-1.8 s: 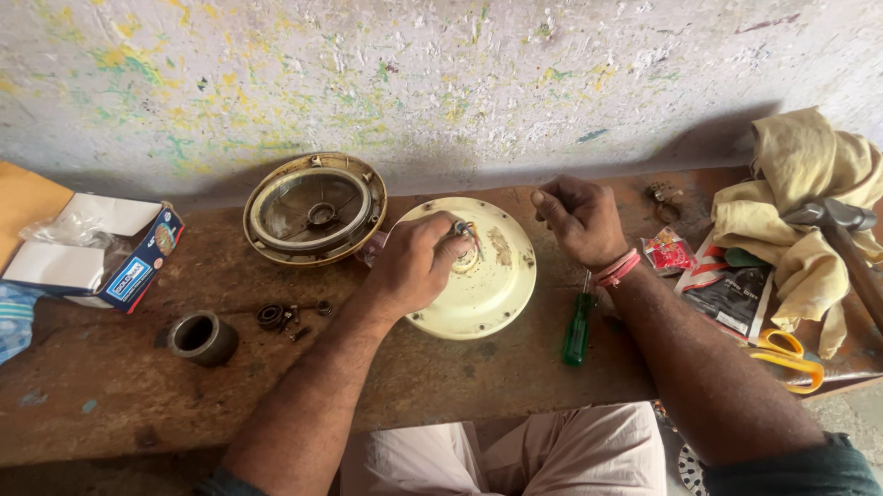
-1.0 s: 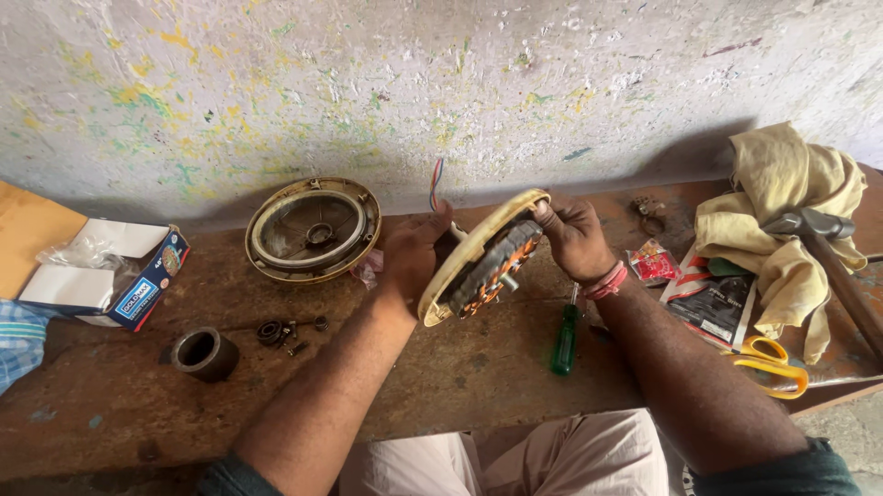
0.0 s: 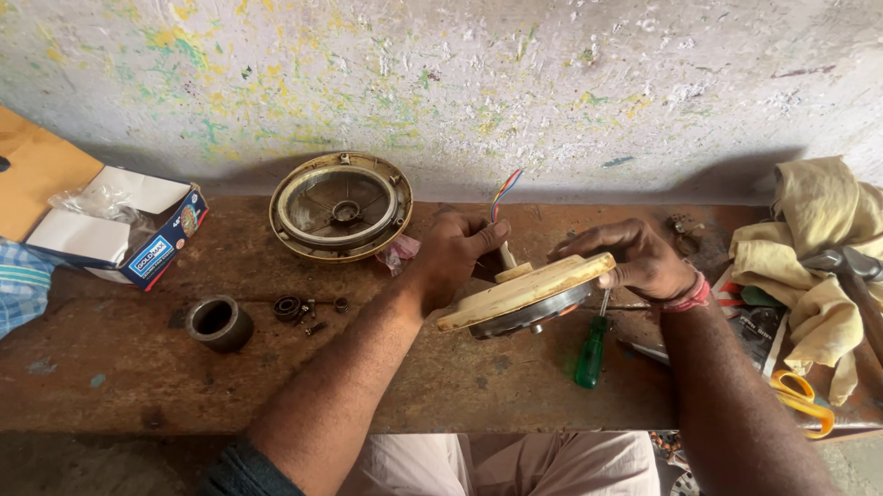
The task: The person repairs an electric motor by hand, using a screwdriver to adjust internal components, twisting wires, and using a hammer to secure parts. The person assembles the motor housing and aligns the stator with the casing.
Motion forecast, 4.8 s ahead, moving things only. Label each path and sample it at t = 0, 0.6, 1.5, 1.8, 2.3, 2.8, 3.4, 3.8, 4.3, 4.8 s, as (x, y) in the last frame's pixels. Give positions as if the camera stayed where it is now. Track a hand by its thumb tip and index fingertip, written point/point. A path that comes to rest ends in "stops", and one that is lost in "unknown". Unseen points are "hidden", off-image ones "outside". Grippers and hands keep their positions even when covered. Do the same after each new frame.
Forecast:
cream motor housing with copper-wound stator: (527, 295) (522, 308) (503, 309) (509, 321) (506, 313) (504, 314) (505, 316) (505, 307) (516, 253) (509, 237)
left hand: (505, 221)/(507, 250) (504, 232)/(509, 256) (493, 233)/(500, 252) (500, 242)/(504, 261) (496, 238)/(501, 258) (504, 242)/(495, 263) (509, 249)/(499, 259) (503, 243)/(497, 257) (446, 201)/(475, 209) (459, 196)/(469, 183)
right hand: (599, 283)/(571, 256) (613, 316)/(570, 276) (603, 333)/(559, 289) (609, 352)/(556, 298) (604, 339)/(553, 291) (605, 338)/(551, 291) (604, 338)/(550, 291) (603, 326)/(553, 284) (584, 227)/(569, 243) (569, 223)/(558, 233)

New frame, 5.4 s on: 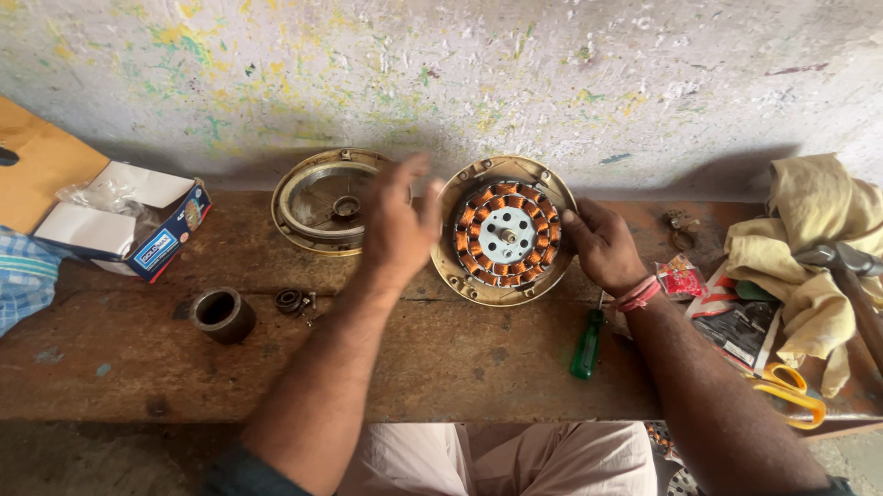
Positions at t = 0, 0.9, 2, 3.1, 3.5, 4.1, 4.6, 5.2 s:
cream motor housing with copper-wound stator: (505, 231) (504, 233) (521, 232) (516, 227) (517, 227) (518, 229) (516, 229) (522, 219)
silver metal rotor ring: (337, 198) (333, 187) (535, 212) (520, 233) stops
left hand: (439, 182)/(427, 158) (358, 205)/(345, 194) (455, 194)/(478, 195) (469, 219)/(455, 200) (470, 213)/(457, 196) (464, 211)/(456, 200) (463, 206)/(463, 197) (478, 231)/(478, 196)
right hand: (565, 213)/(555, 215) (568, 213)/(562, 209) (601, 213)/(600, 184) (578, 215)/(577, 199) (576, 215)/(579, 202) (576, 216)/(578, 198) (585, 216)/(564, 209) (583, 233)/(574, 204)

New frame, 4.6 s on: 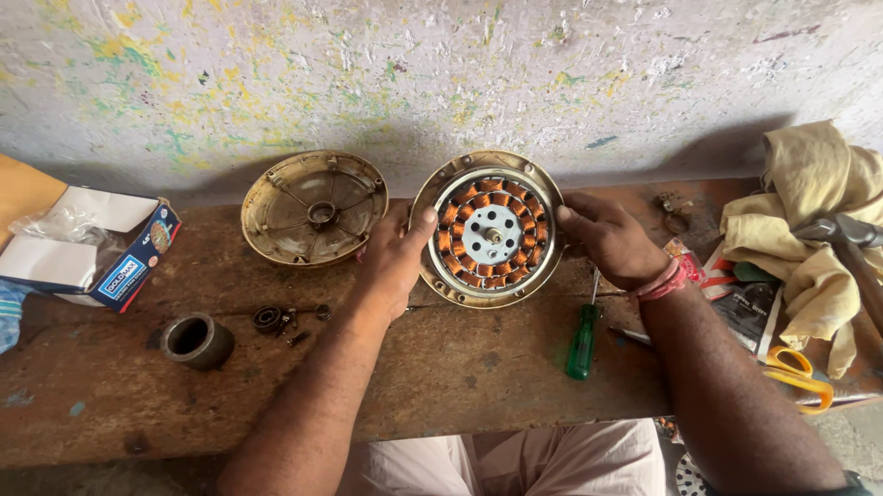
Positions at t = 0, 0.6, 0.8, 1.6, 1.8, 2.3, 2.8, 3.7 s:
left hand: (430, 212)/(433, 201) (446, 238)/(444, 201) (445, 236)/(441, 200) (447, 238)/(443, 202) (446, 238)/(442, 202) (429, 225)/(435, 203) (426, 220)/(431, 215) (473, 315)/(460, 202)
right hand: (559, 211)/(540, 204) (559, 229)/(548, 200) (559, 230)/(548, 196) (558, 226)/(544, 188) (557, 224)/(541, 191) (554, 220)/(539, 205) (553, 220)/(541, 211) (527, 283)/(528, 181)

